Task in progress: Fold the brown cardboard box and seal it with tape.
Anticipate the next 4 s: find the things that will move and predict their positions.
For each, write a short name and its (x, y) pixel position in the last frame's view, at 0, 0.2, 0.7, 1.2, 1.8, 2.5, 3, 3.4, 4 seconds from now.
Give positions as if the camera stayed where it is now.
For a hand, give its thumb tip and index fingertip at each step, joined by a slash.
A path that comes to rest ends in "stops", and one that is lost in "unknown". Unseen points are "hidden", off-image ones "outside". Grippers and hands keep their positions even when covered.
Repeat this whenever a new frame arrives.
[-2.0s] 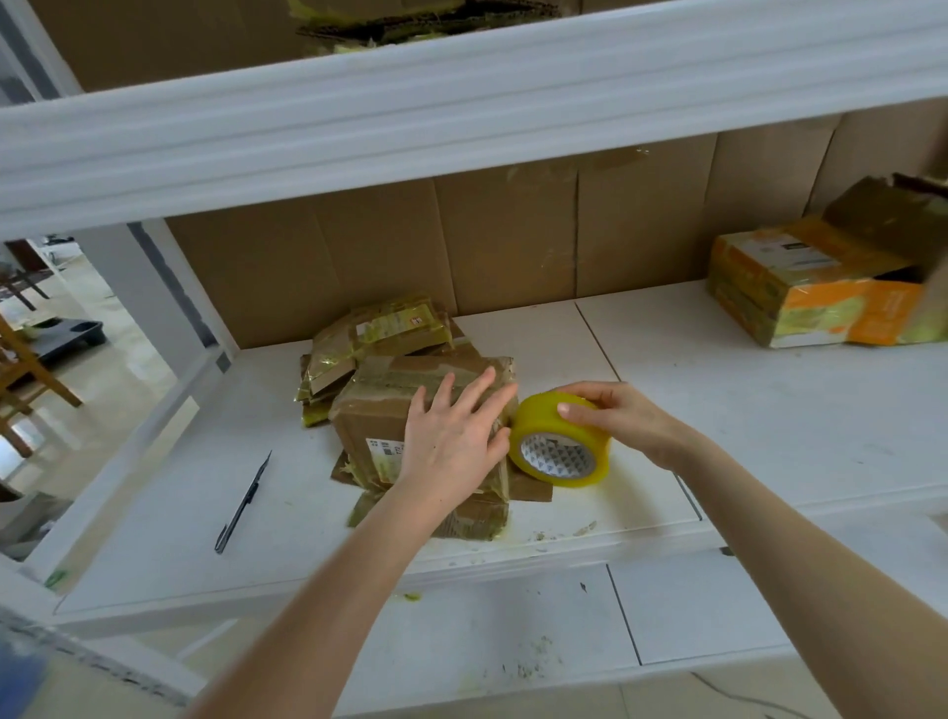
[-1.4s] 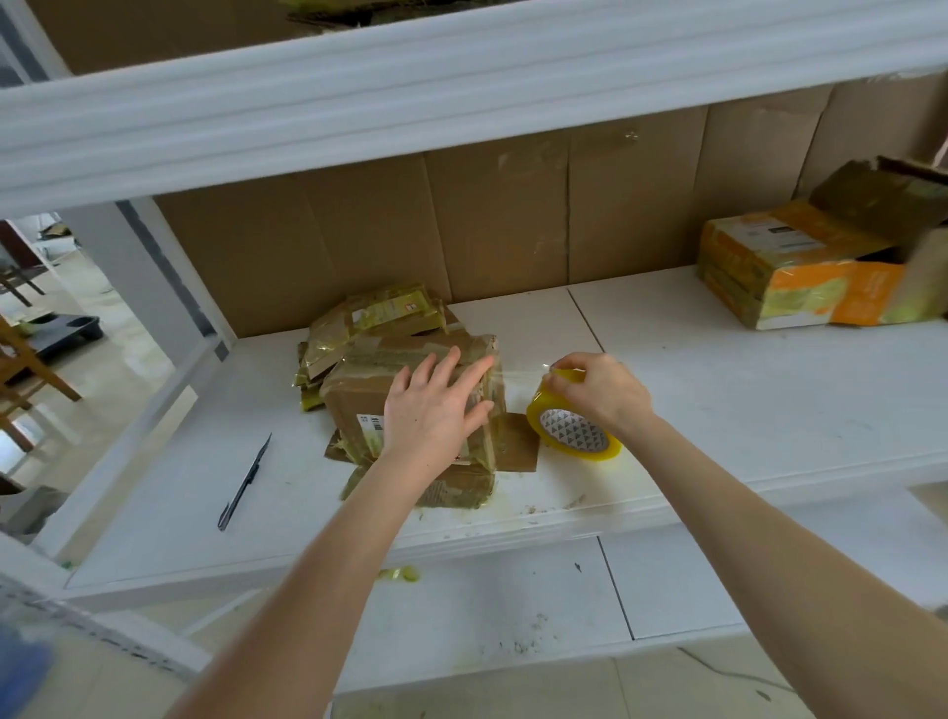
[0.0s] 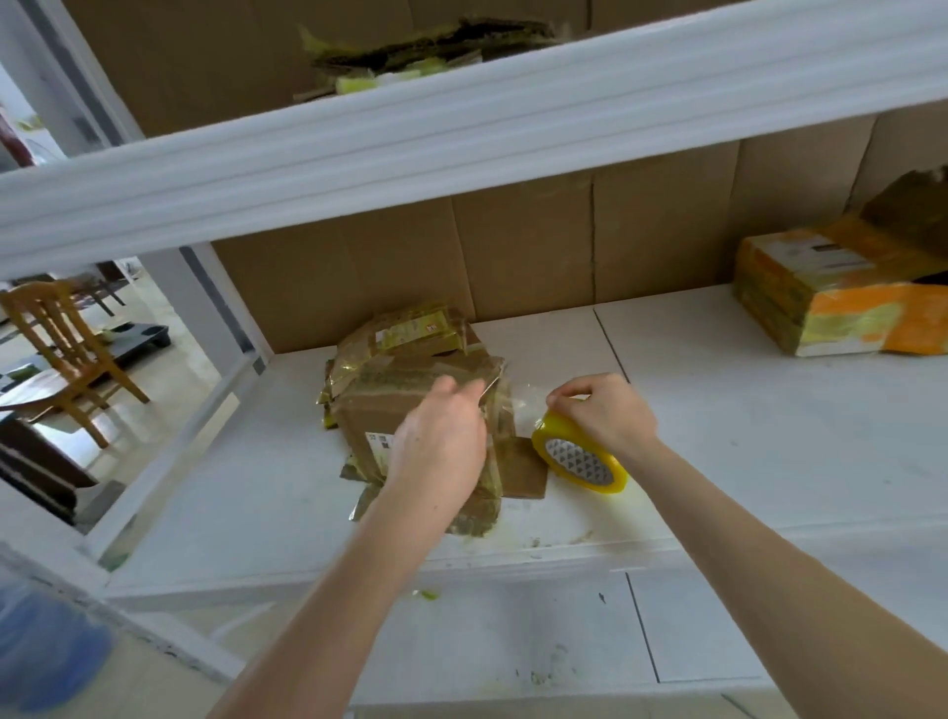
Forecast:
brown cardboard box: (415, 430) (415, 430) (415, 430) (415, 430) (415, 430) (413, 422) (450, 442) (470, 434) (466, 421)
yellow tape roll: (579, 452) (581, 452) (579, 453) (605, 440) (543, 420) (556, 430) (545, 395) (540, 414) (595, 436)
slim utility knife: (487, 385) (508, 395) (516, 398) (524, 400) (283, 447) (295, 479) stops
left hand: (469, 397)/(481, 371) (480, 408)/(499, 377) (480, 410)/(496, 392) (508, 407)/(513, 397) (278, 454)/(280, 453) (475, 372)/(475, 367) (485, 463)/(509, 394) (449, 445)/(446, 386) (483, 434)/(456, 359)
right hand: (548, 391)/(550, 404) (552, 390)/(550, 401) (549, 394)/(547, 416) (593, 378)/(588, 391) (538, 359)/(539, 368) (555, 367)/(554, 379) (551, 339)/(547, 343) (545, 353)/(541, 361) (588, 374)/(585, 384)

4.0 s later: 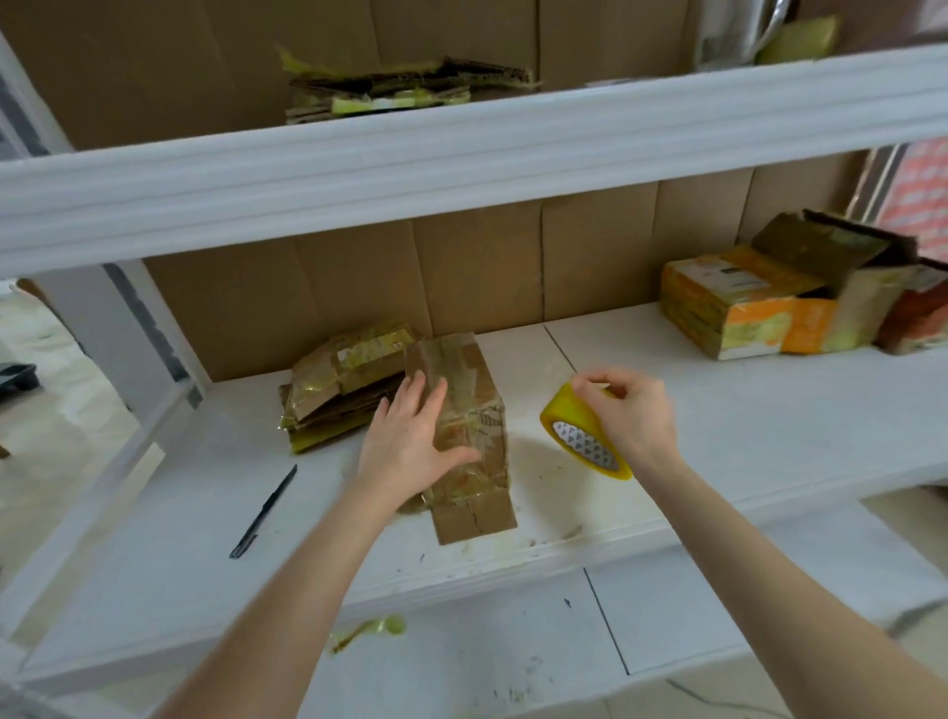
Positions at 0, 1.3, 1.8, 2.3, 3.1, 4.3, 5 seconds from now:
brown cardboard box: (459, 430) (467, 433) (467, 433) (467, 433) (451, 426) (443, 426) (444, 419)
yellow tape roll: (587, 431) (603, 458) (614, 456) (585, 409) (532, 432) (559, 437) (549, 436)
left hand: (478, 440)/(445, 370) (434, 407)/(442, 413) (403, 424)/(412, 428) (381, 410)/(390, 413) (394, 424)/(396, 405) (412, 429)/(423, 401) (265, 512)/(260, 510)
right hand: (575, 376)/(574, 384) (586, 450)/(574, 426) (589, 442)/(575, 420) (565, 386)/(557, 374) (513, 410)/(511, 400) (536, 424)/(536, 404) (524, 407)/(528, 405)

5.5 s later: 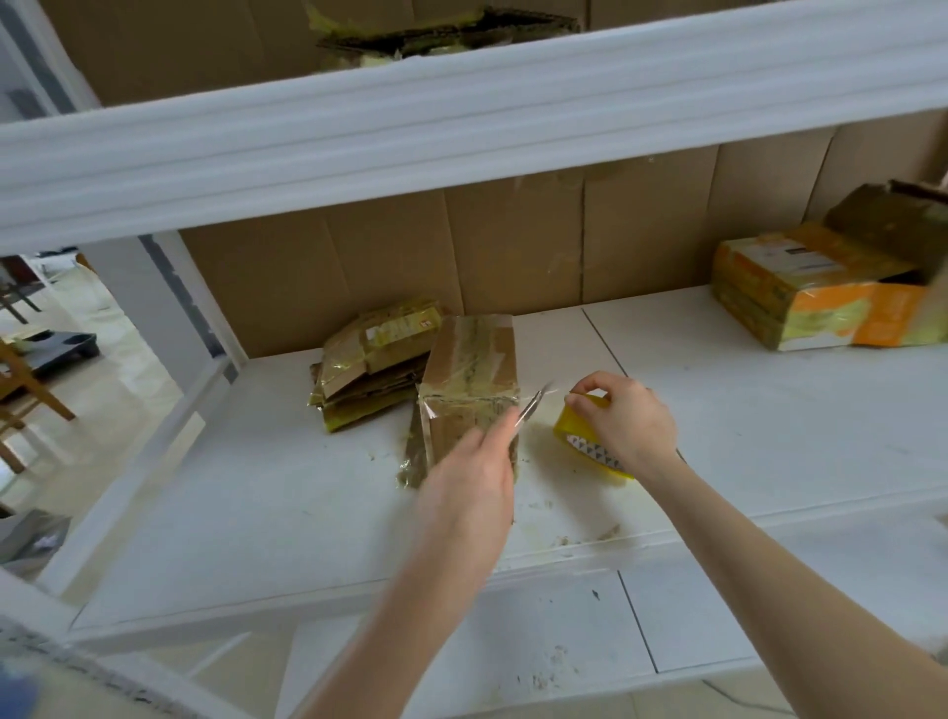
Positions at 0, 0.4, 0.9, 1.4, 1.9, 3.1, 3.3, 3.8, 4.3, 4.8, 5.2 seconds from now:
yellow tape roll: (595, 436) (600, 447) (594, 440) (619, 447) (593, 429) (666, 437) (673, 444) (673, 444) (632, 428) (635, 455) (635, 455)
slim utility knife: (524, 415) (542, 416) (547, 418) (538, 444) (330, 430) (304, 492) stops
left hand: (501, 440)/(511, 384) (510, 453)/(529, 397) (510, 456)/(530, 423) (514, 455)/(523, 447) (317, 442)/(318, 437) (621, 370)/(638, 364) (640, 371)/(656, 373) (648, 397)/(652, 397) (583, 382)/(572, 392) (461, 401)/(441, 357) (443, 403)/(417, 367)
right hand: (569, 388)/(575, 396) (580, 389)/(579, 402) (575, 390)/(573, 403) (606, 386)/(601, 396) (601, 373)/(595, 376) (664, 379)/(661, 384) (666, 387)/(665, 390) (668, 397)/(672, 379) (620, 422)/(620, 405) (485, 422)/(513, 374) (495, 398)/(521, 365)

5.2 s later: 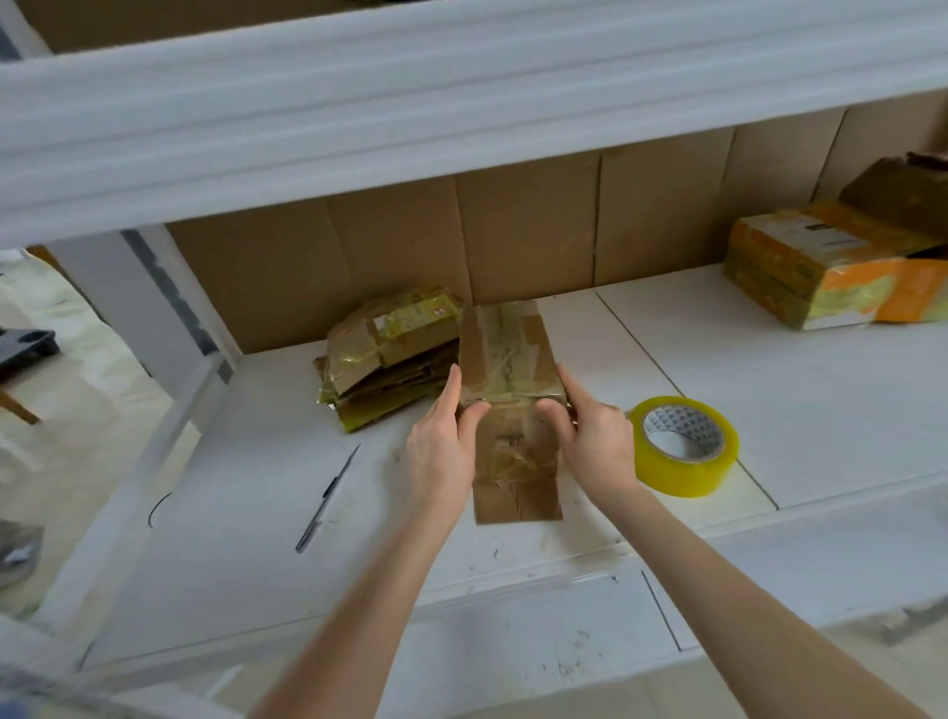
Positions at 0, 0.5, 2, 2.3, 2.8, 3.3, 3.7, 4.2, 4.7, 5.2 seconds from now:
brown cardboard box: (511, 408) (511, 408) (470, 439) (483, 426) (528, 410) (531, 408) (529, 409) (521, 408) (527, 418) (540, 419)
yellow tape roll: (683, 446) (683, 446) (683, 446) (683, 446) (683, 446) (683, 446) (675, 443) (697, 427) (687, 408) (693, 408)
left hand: (483, 400)/(451, 361) (509, 398)/(445, 358) (396, 444)/(401, 391) (414, 407)/(382, 361) (564, 439)/(515, 363) (548, 420)/(528, 363) (562, 413)/(560, 354) (534, 412)/(543, 363) (554, 426)/(560, 372) (612, 375)/(557, 302)
right hand: (539, 392)/(560, 355) (520, 400)/(563, 357) (526, 372)/(543, 343) (550, 397)/(554, 386) (553, 384)/(566, 346) (557, 365)/(567, 339) (626, 446)/(640, 422) (683, 422)/(685, 423) (676, 387)/(673, 402) (679, 392)/(675, 402)

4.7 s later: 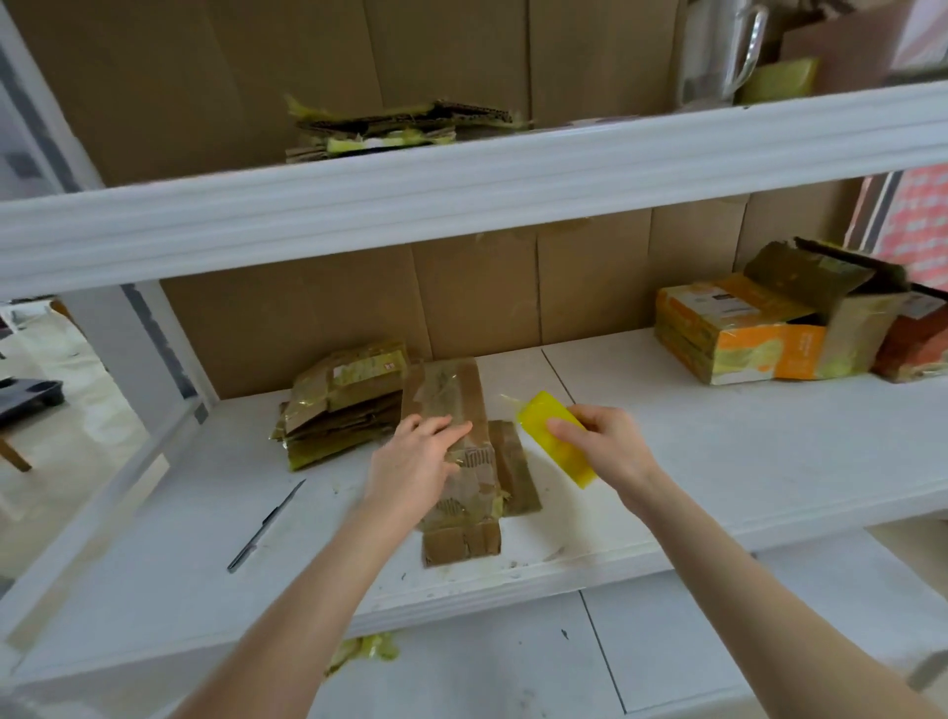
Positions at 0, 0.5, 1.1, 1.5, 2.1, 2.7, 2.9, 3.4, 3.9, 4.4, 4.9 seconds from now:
brown cardboard box: (456, 457) (456, 454) (449, 456) (449, 456) (449, 456) (449, 456) (449, 456) (449, 456) (449, 456) (449, 456) (439, 449)
yellow tape roll: (557, 439) (555, 436) (553, 442) (585, 496) (595, 488) (583, 458) (580, 458) (555, 448) (517, 448) (504, 463) (521, 473)
left hand: (459, 457)/(467, 411) (484, 407)/(447, 350) (484, 392)/(490, 399) (429, 409)/(439, 412) (376, 420)/(387, 426) (353, 452)/(364, 452) (338, 461)/(349, 462) (347, 466)/(354, 465) (391, 447)/(399, 446) (368, 458)/(372, 446) (457, 455)/(463, 425)
right hand: (548, 422)/(548, 434) (544, 424)/(544, 433) (581, 455)/(564, 452) (594, 471)/(586, 484) (581, 473)/(568, 473) (556, 434)/(558, 413) (552, 436)/(554, 428) (538, 424)/(542, 427) (492, 435)/(507, 429) (479, 446)/(496, 446) (510, 477)/(513, 448)

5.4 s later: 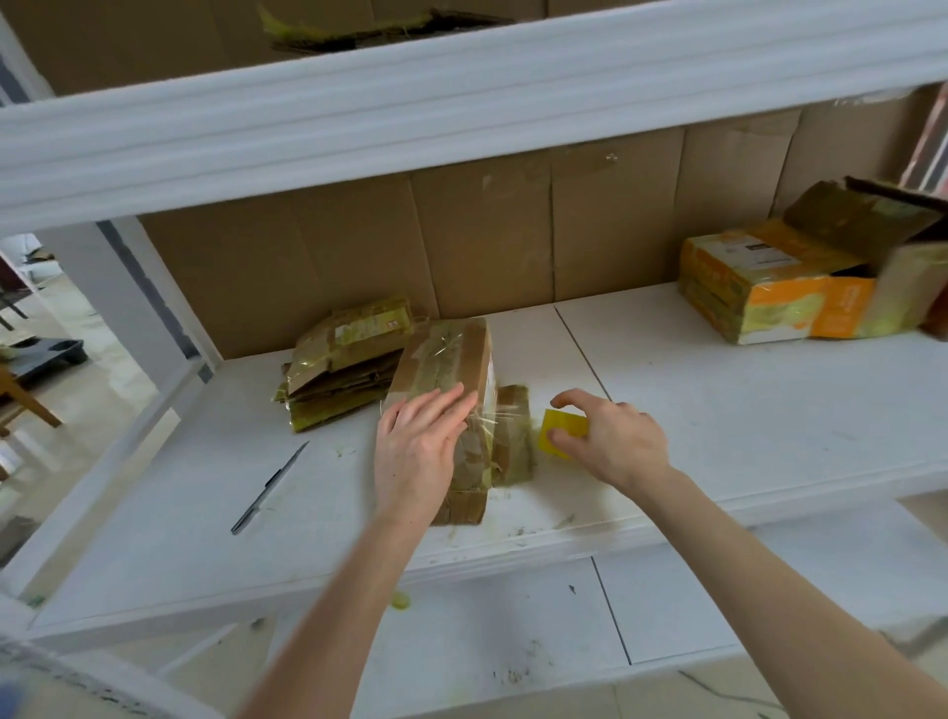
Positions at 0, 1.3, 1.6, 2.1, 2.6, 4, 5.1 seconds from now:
brown cardboard box: (447, 415) (445, 406) (445, 406) (445, 406) (445, 406) (445, 406) (419, 406)
slim utility knife: (270, 488) (468, 431) (466, 426) (462, 418) (458, 409) (292, 475) (292, 475)
left hand: (452, 427)/(466, 393) (447, 484)/(456, 439) (474, 473)/(485, 411) (474, 470)/(488, 413) (444, 433)/(451, 401) (552, 378)/(554, 363) (395, 423)/(389, 382)
right hand: (553, 421)/(554, 399) (540, 396)/(541, 404) (544, 397)/(543, 405) (552, 400)/(547, 413) (573, 367)/(572, 371) (573, 392)/(571, 379) (445, 435)/(462, 387)

